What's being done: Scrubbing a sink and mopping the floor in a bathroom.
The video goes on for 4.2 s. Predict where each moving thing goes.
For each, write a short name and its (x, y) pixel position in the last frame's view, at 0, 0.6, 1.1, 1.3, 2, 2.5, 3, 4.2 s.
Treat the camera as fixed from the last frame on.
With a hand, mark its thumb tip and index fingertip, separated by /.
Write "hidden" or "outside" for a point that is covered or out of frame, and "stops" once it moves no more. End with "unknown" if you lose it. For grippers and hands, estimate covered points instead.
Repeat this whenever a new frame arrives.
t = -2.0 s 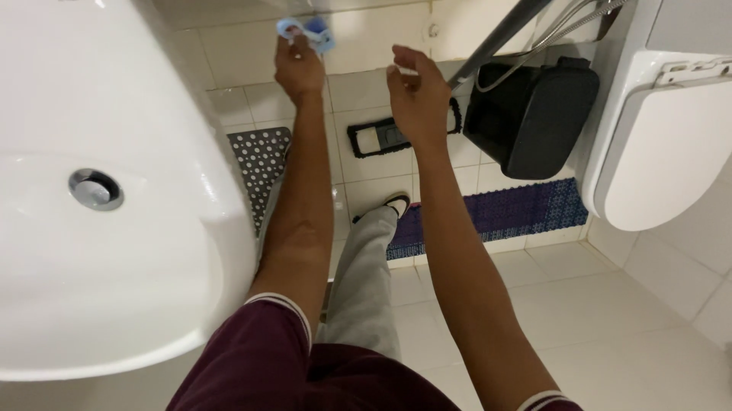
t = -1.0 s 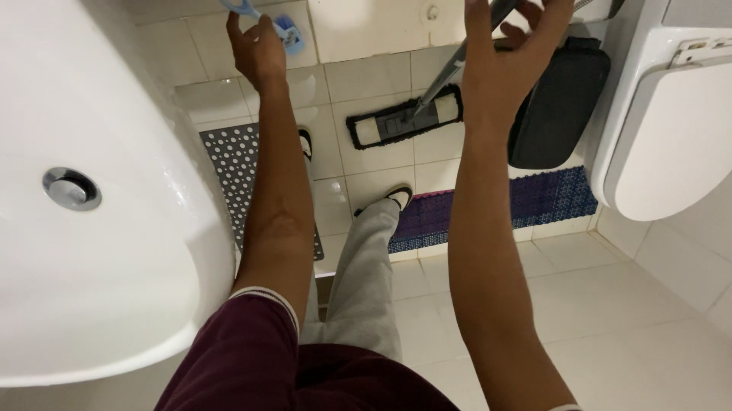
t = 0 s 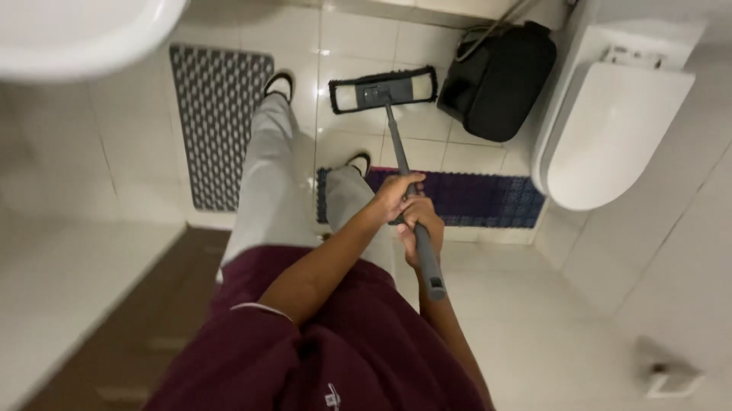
gray flat mop with black-edged head: (397, 143) (243, 218) (12, 244) (23, 252) (118, 246) (73, 258) (90, 238) (38, 220)
left hand: (421, 174)/(423, 182) (333, 212)/(337, 222) (165, 213)/(168, 222) (168, 205)/(173, 213) (167, 193)/(174, 186) (142, 215)/(149, 213) (146, 230)/(154, 227) (112, 214)/(103, 222)
right hand: (398, 224)/(408, 227) (262, 356)/(285, 343) outside outside (76, 312)/(102, 310) (71, 332)/(52, 306) (130, 285)/(114, 267) (108, 260)/(92, 239)

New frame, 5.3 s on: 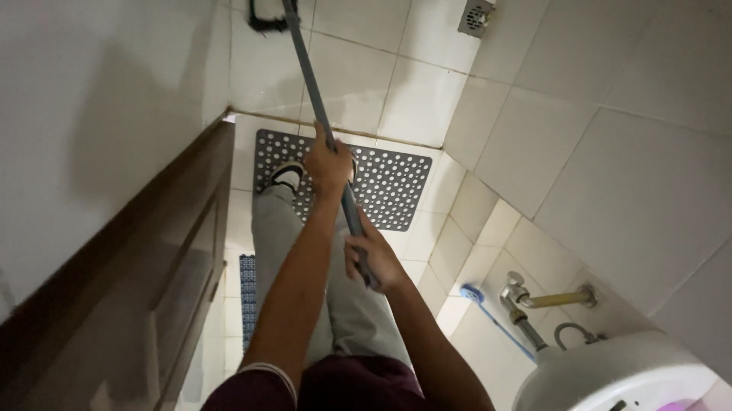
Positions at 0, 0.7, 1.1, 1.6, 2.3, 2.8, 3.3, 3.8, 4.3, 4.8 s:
gray flat mop with black-edged head: (311, 82) (353, 75) (393, 84) (456, 91) (440, 126) (374, 155) (394, 119) (461, 143) (410, 176) (384, 184)
left hand: (336, 136)/(313, 115) (377, 143)/(354, 118) (405, 163)/(387, 132) (448, 163)/(438, 125) (416, 205)/(414, 167) (377, 241)/(358, 215) (391, 183)/(382, 158) (446, 208)/(436, 179) (413, 258)/(397, 231) (403, 255)/(380, 245)
right hand: (350, 237)/(354, 202) (380, 229)/(384, 206) (397, 240)/(396, 222) (429, 224)/(428, 212) (394, 269)/(399, 247) (360, 338)/(369, 300) (394, 268)/(394, 238) (436, 284)/(443, 256) (399, 360)/(411, 317) (380, 358)/(393, 328)

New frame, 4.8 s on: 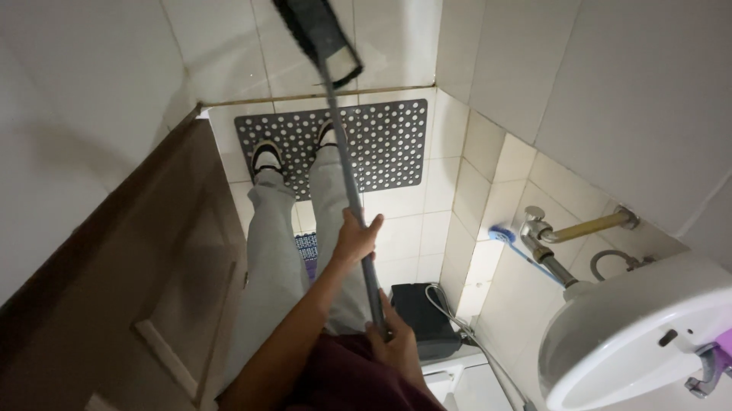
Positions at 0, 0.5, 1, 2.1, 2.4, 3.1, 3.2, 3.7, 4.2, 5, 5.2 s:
gray flat mop with black-edged head: (342, 143) (400, 77) (374, 117) (390, 71) (336, 117) (227, 67) (233, 60) (308, 33) (368, 34) (378, 105) (341, 132)
left hand: (381, 215)/(359, 209) (410, 142)/(397, 134) (389, 208)/(378, 195) (392, 132)/(385, 123) (355, 192)/(339, 167) (271, 126)/(264, 118) (279, 121)/(259, 113) (333, 106)/(311, 82) (380, 85)/(363, 70) (403, 200)/(385, 178) (381, 210)/(368, 193)
right hand: (370, 324)/(382, 292) (391, 234)/(410, 206) (375, 320)/(391, 281) (373, 233)/(393, 197) (354, 314)/(366, 258) (301, 211)/(304, 191) (309, 212)/(311, 206) (338, 202)/(329, 194) (381, 186)/(368, 178) (394, 307)/(405, 282) (396, 316)/(408, 282)

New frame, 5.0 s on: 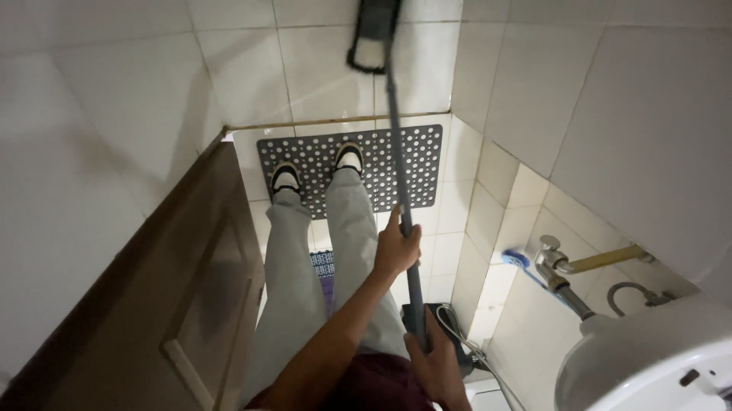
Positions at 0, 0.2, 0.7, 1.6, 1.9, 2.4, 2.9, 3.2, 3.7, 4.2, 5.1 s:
gray flat mop with black-edged head: (397, 137) (360, 162) (391, 166) (389, 174) (349, 201) (295, 128) (289, 91) (332, 133) (357, 134) (343, 93) (286, 80)
left hand: (419, 227)/(401, 205) (397, 237)/(384, 218) (419, 240)/(408, 225) (436, 284)/(425, 271) (403, 292)/(394, 281) (344, 209)/(314, 190) (328, 137)/(290, 108) (376, 238)/(344, 198) (389, 210)/(359, 178) (369, 164)/(334, 124) (341, 120)/(300, 106)
right hand: (409, 334)/(419, 309) (410, 342)/(422, 309) (420, 335)/(416, 322) (447, 393)/(456, 356) outside/(443, 378) (355, 305)/(362, 283) (333, 233)/(340, 208) (385, 322)/(384, 303) (395, 302)/(397, 282) (368, 254)/(376, 225) (375, 209)/(381, 179)

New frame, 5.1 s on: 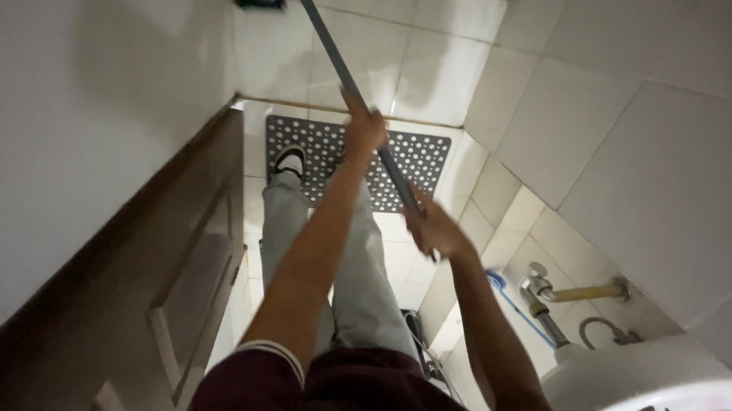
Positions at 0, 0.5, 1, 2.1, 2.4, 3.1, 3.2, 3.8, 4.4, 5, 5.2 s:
gray flat mop with black-edged head: (336, 63) (375, 59) (454, 107) (421, 155) (477, 134) (454, 168) (444, 187) (370, 320) outside outside outside
left hand: (375, 114)/(337, 92) (396, 116)/(362, 84) (462, 182)/(438, 145) (442, 225)/(412, 193) (476, 191)/(452, 158) (453, 233)/(443, 209) (443, 260)/(436, 238) (381, 381)/(379, 376) outside outside outside
right hand: (403, 209)/(410, 181) (420, 220)/(418, 195) (469, 281)/(465, 256) (463, 334)/(468, 303) (472, 291)/(486, 266) (425, 343)/(446, 317) (414, 382)/(435, 354) outside outside outside outside

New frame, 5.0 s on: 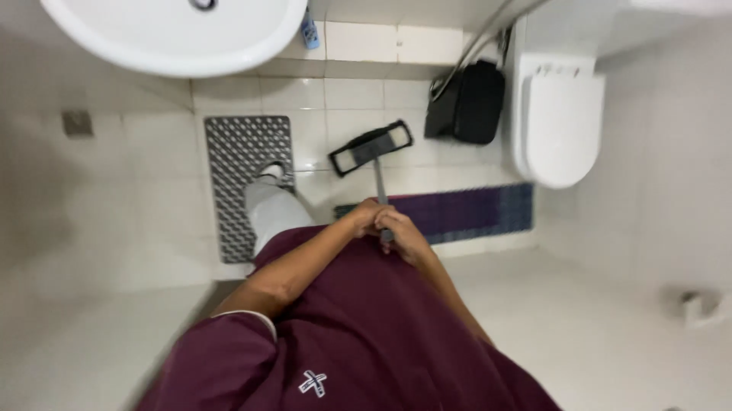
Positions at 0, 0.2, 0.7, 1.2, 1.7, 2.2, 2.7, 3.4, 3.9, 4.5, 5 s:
gray flat mop with black-edged head: (379, 175) (307, 160) (244, 153) (237, 183) (271, 164) (344, 166) (441, 174) (435, 172) (344, 164) (404, 160) (296, 142)
left hand: (395, 208)/(395, 216) (307, 201)/(306, 213) (163, 187)/(168, 186) (139, 225)/(147, 220) (156, 198)/(175, 181) (250, 198)/(253, 197) (361, 212)/(359, 210) (370, 207)/(367, 212) (231, 204)/(218, 219) (342, 180)/(326, 195) (178, 198)/(166, 217)
right hand: (382, 217)/(379, 223) (275, 206)/(270, 208) (196, 235)/(202, 224) (172, 211)/(169, 212) (183, 183)/(172, 186) (284, 175)/(282, 178) (384, 188)/(397, 195) (388, 186)/(403, 191) (278, 178)/(297, 187) (362, 173)/(378, 182) (217, 170)/(252, 178)

